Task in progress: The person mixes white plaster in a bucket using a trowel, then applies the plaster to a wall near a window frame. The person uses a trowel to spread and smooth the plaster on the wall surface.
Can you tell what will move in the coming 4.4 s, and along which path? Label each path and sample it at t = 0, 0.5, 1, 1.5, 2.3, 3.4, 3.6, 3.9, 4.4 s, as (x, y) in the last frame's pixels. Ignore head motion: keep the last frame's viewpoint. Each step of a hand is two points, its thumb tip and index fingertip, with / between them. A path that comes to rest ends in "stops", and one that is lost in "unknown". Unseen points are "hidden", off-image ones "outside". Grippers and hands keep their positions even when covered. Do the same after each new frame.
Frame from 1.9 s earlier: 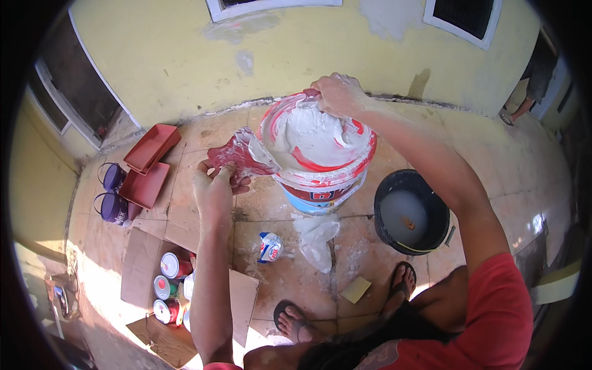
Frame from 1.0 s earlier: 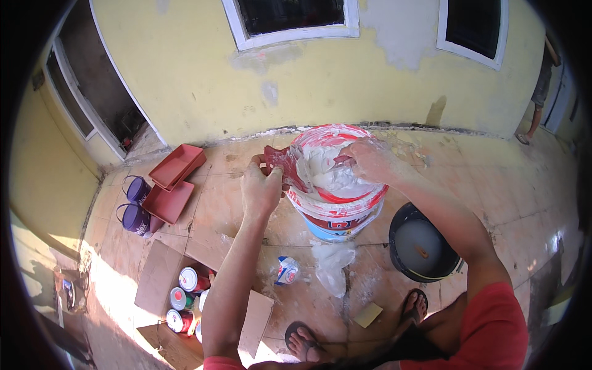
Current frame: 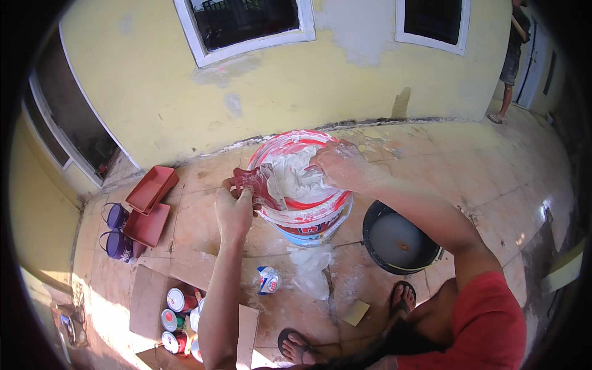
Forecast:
red plastic putty scraper: (259, 185) (260, 187) (258, 188) (253, 191) (249, 188) (243, 197) (239, 203) (251, 199) (267, 193)
red plastic putty scraper: (314, 168) (314, 171) (336, 144) (315, 157) (335, 134) (284, 138) (286, 157) (317, 157) (308, 137)
left hand: (249, 188)/(246, 184) (251, 189)/(248, 185) (247, 190)/(244, 186) (241, 193)/(238, 190) (235, 195)/(232, 192) (230, 200)/(228, 198) (228, 204)/(227, 202) (242, 200)/(239, 197) (253, 196)/(254, 193)
right hand: (329, 174)/(314, 167) (327, 174)/(317, 167) (342, 135)/(345, 131) (319, 138)/(323, 132) (328, 121)/(334, 119) (280, 142)/(276, 130) (296, 156)/(286, 149) (319, 158)/(312, 151) (320, 136)/(318, 136)

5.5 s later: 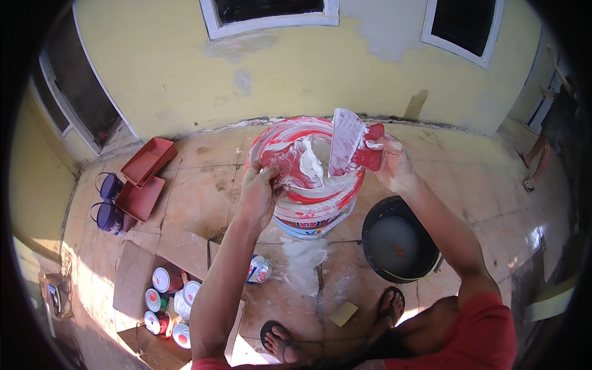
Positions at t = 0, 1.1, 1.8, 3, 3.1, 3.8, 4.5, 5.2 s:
red plastic putty scraper: (291, 165) (247, 175) (252, 181) (284, 171) (283, 172) (300, 171) (291, 165) (302, 161)
red plastic putty scraper: (355, 145) (339, 147) (337, 155) (318, 164) (317, 164) (346, 129) (342, 127) (343, 163)
left hand: (275, 167)/(277, 158) (231, 181)/(231, 175) (235, 186)/(234, 181) (267, 176)/(272, 174) (268, 176)/(272, 174) (283, 175)/(285, 169) (272, 173)/(276, 169) (285, 170)/(290, 169)
right hand: (372, 144)/(365, 135) (333, 132)/(333, 136) (339, 139)/(340, 138) (333, 179)/(320, 166) (334, 181)/(321, 169) (356, 115)/(348, 116) (357, 135)/(351, 125) (339, 173)/(333, 152)

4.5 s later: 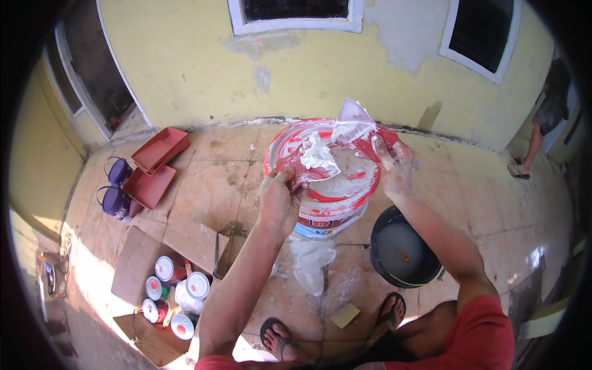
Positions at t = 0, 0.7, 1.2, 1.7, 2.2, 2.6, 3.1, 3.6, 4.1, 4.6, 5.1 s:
red plastic putty scraper: (308, 164) (320, 160) (303, 155) (305, 130) hidden hidden hidden hidden hidden hidden hidden
red plastic putty scraper: (361, 130) (360, 164) (360, 154) (373, 133) (453, 71) hidden hidden hidden hidden hidden hidden
left hand: (289, 169)/(293, 166) (302, 168)/(308, 167) (284, 162)/(286, 158) (282, 134)/(281, 128) unknown
right hand: (374, 139)/(369, 130) (356, 174)/(352, 153) (369, 165)/(358, 146) (383, 133)/(379, 125) (480, 78)/(465, 72) unknown

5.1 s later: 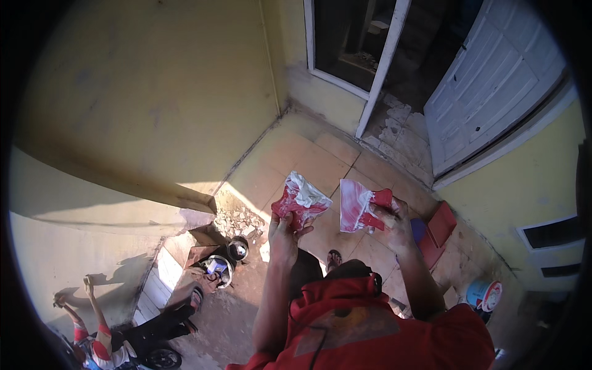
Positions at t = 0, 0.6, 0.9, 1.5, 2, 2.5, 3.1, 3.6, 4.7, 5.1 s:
red plastic putty scraper: (299, 203) (282, 96) (285, 84) (296, 99) (297, 104) (295, 103) (298, 105) (300, 108) stops
red plastic putty scraper: (362, 206) (314, 98) (307, 78) (301, 100) (301, 108) (299, 106) (311, 82) stops
left hand: (289, 213)/(288, 203) (273, 99)/(276, 96) (277, 85)/(280, 85) (292, 98)/(295, 97) (293, 104)/(296, 102) (292, 102)/(296, 100) (294, 105)/(297, 103) (295, 107)/(298, 105) stops
right hand: (372, 205)/(369, 200) (318, 97)/(318, 98) (312, 80)/(311, 76) (306, 104)/(303, 98) (304, 113)/(301, 107) (303, 108)/(301, 105) (312, 86)/(313, 81) stops

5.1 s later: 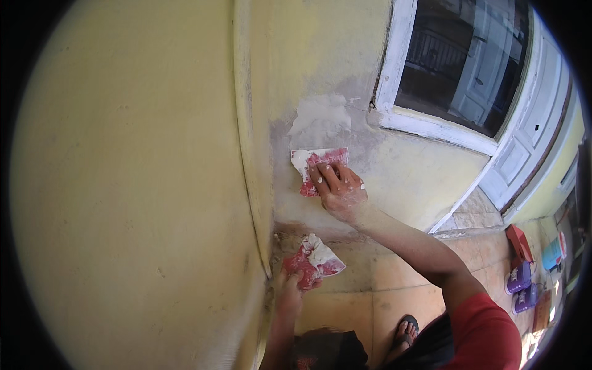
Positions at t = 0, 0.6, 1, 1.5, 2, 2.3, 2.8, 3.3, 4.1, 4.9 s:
red plastic putty scraper: (317, 167) (394, 127) (319, 113) (309, 181) (312, 192) (345, 204) (359, 270) (336, 273) (371, 172) (388, 148)
right hand: (322, 185)/(317, 166) (396, 138)/(399, 128) (316, 137)/(315, 112) (314, 199)/(304, 180) (318, 207)/(309, 192) (354, 218)/(347, 205) (373, 278)/(359, 267) (349, 282)/(339, 270) (379, 192)/(376, 165) (371, 159)/(388, 149)

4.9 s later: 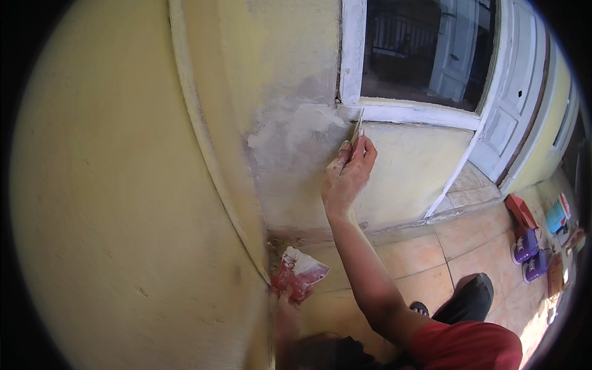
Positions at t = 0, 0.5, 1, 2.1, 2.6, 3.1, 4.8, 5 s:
red plastic putty scraper: (357, 132) (267, 151) (278, 164) (355, 157) (336, 153) (339, 156) (271, 135) (285, 154)
right hand: (341, 147)/(358, 134) (265, 179)/(262, 148) (287, 182)/(279, 161) (360, 158)/(355, 163) (338, 156)/(335, 160) (352, 153)/(346, 150) (266, 153)/(271, 128) (286, 176)/(292, 147)

